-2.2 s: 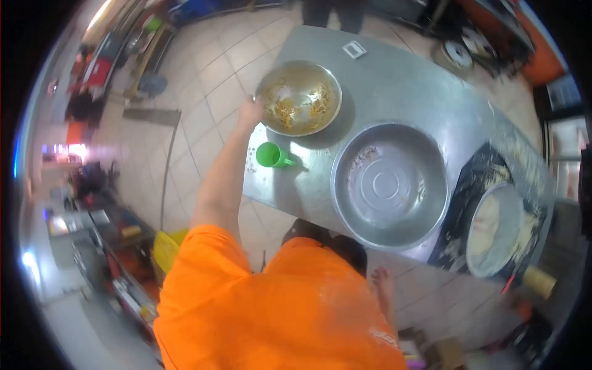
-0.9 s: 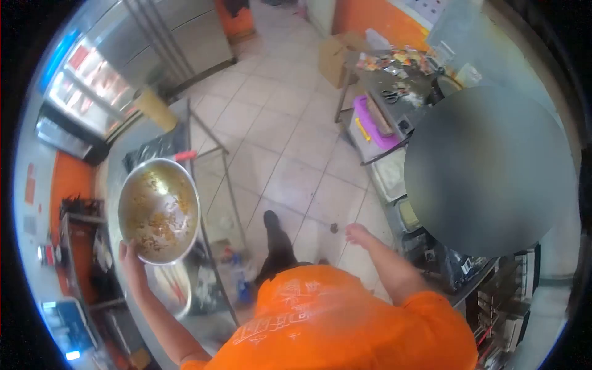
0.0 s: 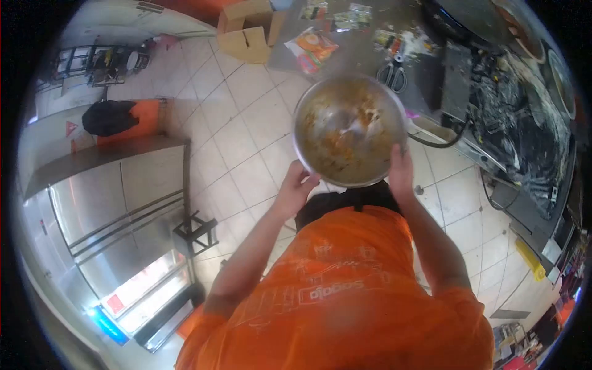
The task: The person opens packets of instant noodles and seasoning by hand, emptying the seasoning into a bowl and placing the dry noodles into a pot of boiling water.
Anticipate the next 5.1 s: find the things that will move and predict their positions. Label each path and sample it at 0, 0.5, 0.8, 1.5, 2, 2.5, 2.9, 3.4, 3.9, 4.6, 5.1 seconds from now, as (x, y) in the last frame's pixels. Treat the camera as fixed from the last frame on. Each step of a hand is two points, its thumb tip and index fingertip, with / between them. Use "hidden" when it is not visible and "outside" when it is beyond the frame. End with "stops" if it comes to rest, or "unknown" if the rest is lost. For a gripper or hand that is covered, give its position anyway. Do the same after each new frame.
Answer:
steel mixing bowl with seasoning residue: (351, 130) (370, 95) (344, 105) (325, 55) stops
orange and white instant noodle wrapper: (313, 50) (310, 46) (294, 31) (284, 32) stops
silver foil seasoning sachet: (314, 9) (314, 9) (314, 9) (308, 1) outside (267, 36) (266, 45) (285, 40) (292, 40) (232, 46) (285, 44)
left hand: (315, 174)/(315, 168) (305, 61)/(322, 45) (284, 40)/(299, 26) outside outside (259, 25)/(257, 20) (260, 36)/(254, 35) (276, 28)/(275, 23) (280, 25)/(278, 25) (222, 29)/(216, 32) (275, 45)/(272, 43)
right hand: (395, 144)/(394, 139) (391, 109)/(398, 111) (356, 112)/(368, 123) (349, 20)/(363, 22) (355, 17)/(363, 22) (278, 22)/(281, 25) (265, 35)/(268, 33) (284, 32)/(296, 23) (291, 30)/(298, 24) (319, 35)/(344, 22) (306, 18)/(309, 12)

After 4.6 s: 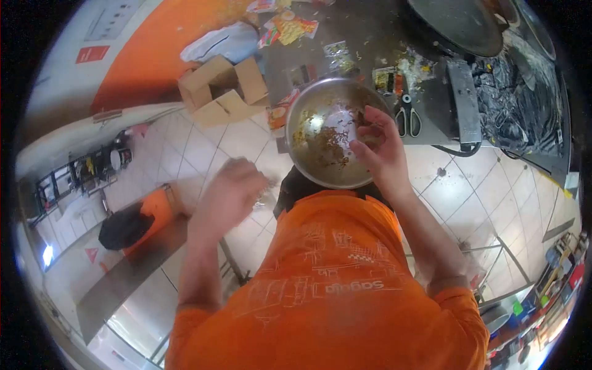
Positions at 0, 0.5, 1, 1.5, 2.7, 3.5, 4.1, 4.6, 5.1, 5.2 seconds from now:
silver foil seasoning sachet: (265, 194) (314, 158) (323, 189) (319, 162) (326, 197) (318, 190) (341, 134) (350, 137) stops
left hand: (252, 193)/(248, 200) (312, 177)/(309, 178) (318, 172)/(310, 165) (312, 141)/(313, 138) (315, 185)/(308, 180) (308, 161)/(311, 174) (285, 135)/(293, 141) (310, 119)/(307, 115) (339, 138)/(333, 132) (338, 137)/(332, 134)
right hand: (349, 142)/(364, 109) (337, 139)/(329, 119) (358, 111)/(331, 112) (319, 145)/(315, 141) (331, 186)/(327, 185) (329, 187)/(324, 179) (350, 118)/(346, 123) (349, 124)/(357, 123) (364, 123)/(365, 127) (360, 124)/(362, 127)

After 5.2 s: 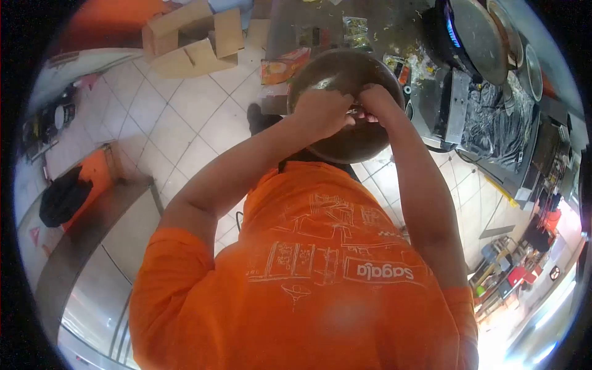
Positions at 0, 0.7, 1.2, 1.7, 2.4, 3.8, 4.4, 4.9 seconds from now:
silver foil seasoning sachet: (356, 111) (345, 97) (346, 93) (344, 97) (347, 99) (352, 101) (349, 101) (365, 94)
left hand: (351, 109)/(341, 105) (339, 89)/(343, 81) (344, 90)/(337, 85) (341, 93)/(336, 88) (339, 91)/(331, 89) (349, 91)/(341, 86) (350, 87)/(346, 84) (349, 85)/(348, 86)
right hand: (358, 101)/(359, 104) (362, 102)/(362, 87) (362, 100)/(360, 89) (357, 101)/(353, 89) (363, 96)/(361, 94) (366, 97)/(363, 91) (365, 104)/(366, 100) (372, 100)/(374, 95)

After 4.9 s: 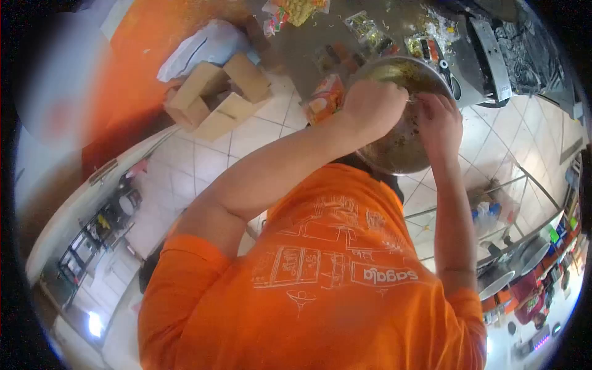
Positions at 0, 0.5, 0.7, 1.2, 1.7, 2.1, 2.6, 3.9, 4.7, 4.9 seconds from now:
silver foil seasoning sachet: (411, 102) (411, 105) (413, 115) (402, 111) (393, 111) (342, 43) (290, 44) (309, 66) (298, 45) (298, 45)
silver foil seasoning sachet: (364, 28) (364, 28) (364, 28) (364, 28) (364, 28) (364, 28) (364, 28) (364, 28) outside (303, 18)
left hand: (392, 100)/(391, 100) (387, 102)/(386, 103) (390, 107)/(389, 107) (382, 101)/(381, 101) (380, 97)/(379, 95) (331, 48)/(322, 49) (288, 44)/(281, 46) (305, 38)/(310, 25) (325, 2)/outside (305, 27)/(302, 18)
right hand: (420, 103)/(419, 97) (417, 114)/(428, 104) (413, 119)/(418, 111) (402, 126)/(401, 123) (406, 124)/(407, 119) (429, 130)/(436, 127) (429, 113)/(434, 115) (413, 99)/(415, 93) (463, 110)/(461, 103) (448, 51)/(446, 45)

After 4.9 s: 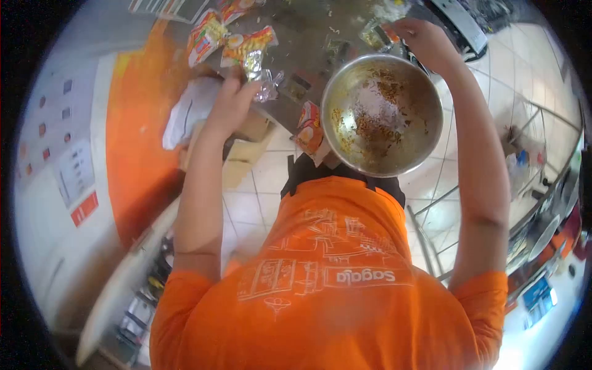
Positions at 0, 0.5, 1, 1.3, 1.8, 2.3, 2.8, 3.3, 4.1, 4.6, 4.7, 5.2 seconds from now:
silver foil seasoning sachet: (253, 67) (252, 184) (266, 182) (268, 175) (295, 153) (288, 168) (271, 183) (223, 210) (289, 188) (310, 189) (314, 185) (365, 169)
left hand: (256, 76)/(252, 66) (255, 179)/(260, 178) (267, 177)/(277, 181) (267, 168)/(278, 171) (282, 155)/(278, 143) (270, 166)/(270, 162) (267, 166)/(266, 161) (220, 197)/(221, 197) (290, 170)/(291, 165) (312, 161)/(311, 154) (314, 157)/(313, 151) (364, 143)/(356, 142)
right hand: (400, 29)/(397, 23) (374, 32)/(365, 18) (387, 41)/(372, 23) (369, 34)/(365, 22) (384, 55)/(381, 51) (313, 138)/(311, 130) (281, 165)/(279, 150) (326, 149)/(323, 133) (302, 177)/(300, 161) (323, 169)/(323, 155) (327, 168)/(328, 153) (375, 154)/(372, 145)

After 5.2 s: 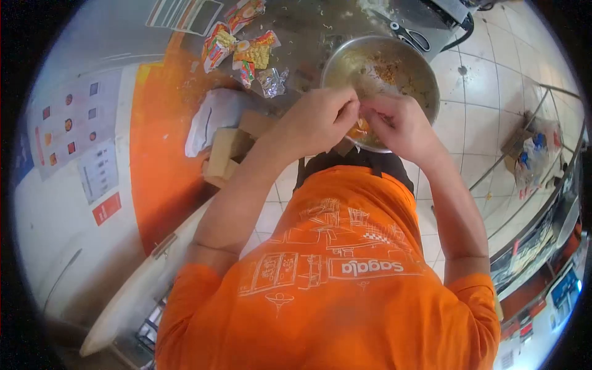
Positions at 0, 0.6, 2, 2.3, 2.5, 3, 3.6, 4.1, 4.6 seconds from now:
silver foil seasoning sachet: (359, 128) (378, 115) (424, 318) (435, 246) (435, 202) (423, 124) (384, 112) (377, 104) (369, 99)
left hand: (353, 102)/(347, 103) (366, 86)/(371, 93) (403, 325)/(388, 336) (436, 320)/(408, 347) (442, 324)/(424, 350) (391, 116)/(397, 109) (389, 85)/(384, 86) (353, 83)/(346, 89) (335, 79)/(332, 85)
right hand: (367, 112)/(363, 107) (385, 97)/(383, 88) (495, 187)/(502, 197) (510, 314)/(489, 295) (541, 309)/(528, 303) (416, 145)/(402, 115) (389, 103)/(389, 101) (396, 92)/(394, 87) (385, 84)/(383, 90)

